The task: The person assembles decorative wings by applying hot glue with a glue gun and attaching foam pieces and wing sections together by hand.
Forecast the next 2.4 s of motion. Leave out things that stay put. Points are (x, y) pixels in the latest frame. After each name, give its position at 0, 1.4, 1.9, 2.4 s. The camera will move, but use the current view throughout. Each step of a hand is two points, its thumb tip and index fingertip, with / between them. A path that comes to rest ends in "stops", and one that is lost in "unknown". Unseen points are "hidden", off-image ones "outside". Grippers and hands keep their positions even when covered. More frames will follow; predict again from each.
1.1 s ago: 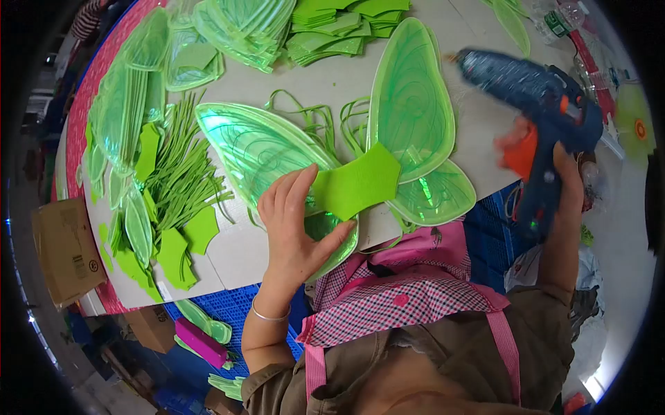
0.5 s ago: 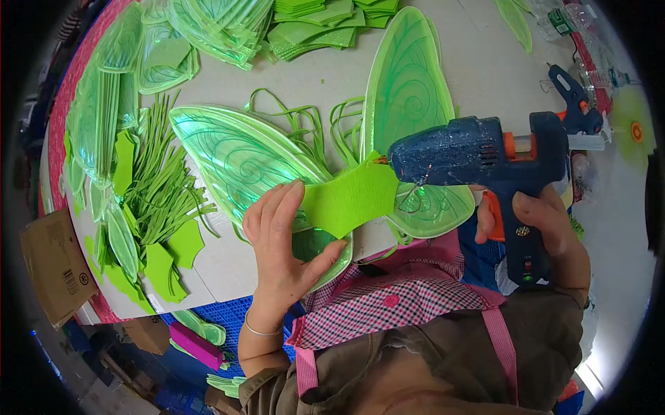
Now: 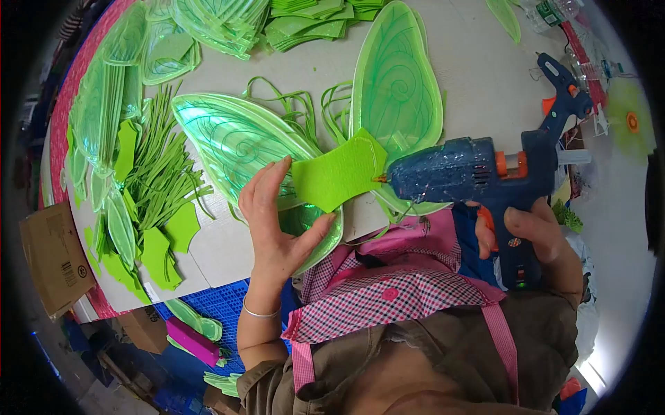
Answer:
large dark blue hot glue gun: (494, 185) (403, 151) (479, 152) (497, 191)
green foam connector piece: (339, 172) (315, 191) (336, 175) (339, 174)
right hand: (507, 214)/(479, 212) (412, 203)/(399, 184) (499, 182)/(465, 174) (516, 220)/(485, 208)

